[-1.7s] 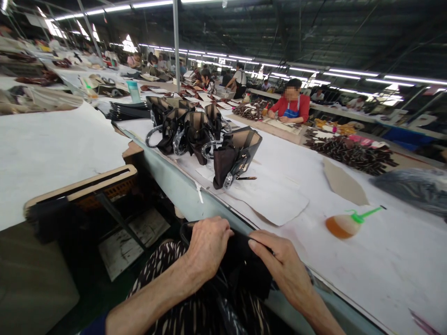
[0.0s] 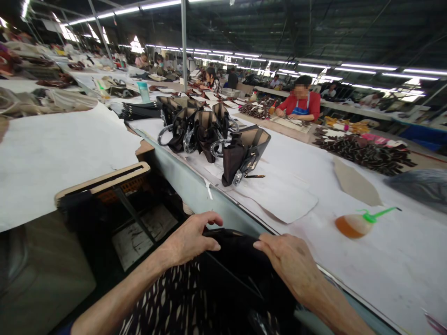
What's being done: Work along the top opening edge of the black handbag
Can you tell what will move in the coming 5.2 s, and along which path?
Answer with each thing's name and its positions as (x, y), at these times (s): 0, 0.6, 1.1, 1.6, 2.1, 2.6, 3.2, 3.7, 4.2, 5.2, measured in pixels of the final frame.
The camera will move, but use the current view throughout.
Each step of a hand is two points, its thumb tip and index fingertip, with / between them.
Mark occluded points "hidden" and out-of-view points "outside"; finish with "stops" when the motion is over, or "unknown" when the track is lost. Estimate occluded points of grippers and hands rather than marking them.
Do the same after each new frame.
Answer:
black handbag: (244, 284) (244, 284) (247, 289) (248, 286) (257, 272) (249, 280) (253, 276) (228, 261) (209, 250) (219, 268)
left hand: (216, 245)/(222, 228) (222, 236)/(223, 239) (224, 237)/(225, 241) (225, 244)/(227, 235) (215, 233)/(223, 229) (219, 233)/(223, 238) (226, 228)/(234, 230) (215, 214)/(211, 198) (180, 245)/(196, 229) (221, 238)/(225, 231)
right hand: (256, 241)/(264, 255) (256, 242)/(265, 257) (253, 245)/(256, 245) (242, 237)/(248, 250) (249, 232)/(256, 245) (247, 237)/(253, 251) (234, 225)/(238, 233) (222, 210)/(221, 209) (225, 210)/(231, 216) (249, 232)/(260, 235)

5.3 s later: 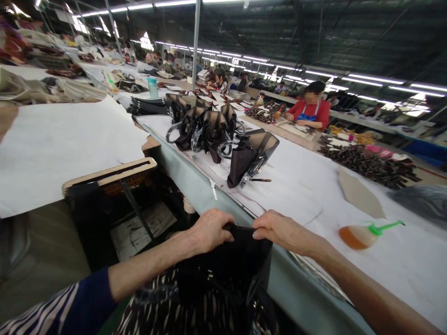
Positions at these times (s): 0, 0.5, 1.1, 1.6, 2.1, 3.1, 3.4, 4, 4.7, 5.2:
black handbag: (227, 270) (226, 274) (225, 279) (224, 284) (230, 285) (234, 283) (234, 284) (235, 284) (249, 273) (263, 273)
left hand: (231, 238)/(234, 233) (236, 234)/(235, 236) (238, 238)/(235, 241) (235, 237)/(238, 240) (213, 253)/(215, 237) (218, 241)/(220, 247) (217, 241)/(227, 231) (225, 241)/(230, 242) (214, 235)/(221, 221) (238, 234)/(242, 233)
right hand: (258, 235)/(269, 239) (258, 234)/(270, 238) (240, 235)/(247, 241) (239, 241)/(242, 238) (239, 234)/(247, 240) (234, 237)/(242, 241) (234, 235)/(239, 240) (233, 235)/(239, 242) (248, 221)/(256, 226) (259, 226)/(265, 235)

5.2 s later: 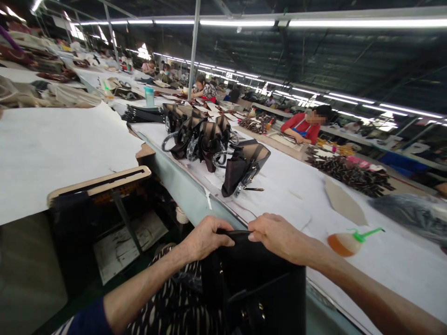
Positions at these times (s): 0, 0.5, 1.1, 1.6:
black handbag: (257, 284) (252, 293) (250, 304) (253, 308)
left hand: (232, 245)/(237, 243) (233, 246)/(236, 252) (218, 266)/(225, 250) (219, 260)/(221, 265)
right hand: (253, 236)/(259, 245) (244, 244)/(249, 249) (238, 250)/(253, 263) (239, 254)/(251, 264)

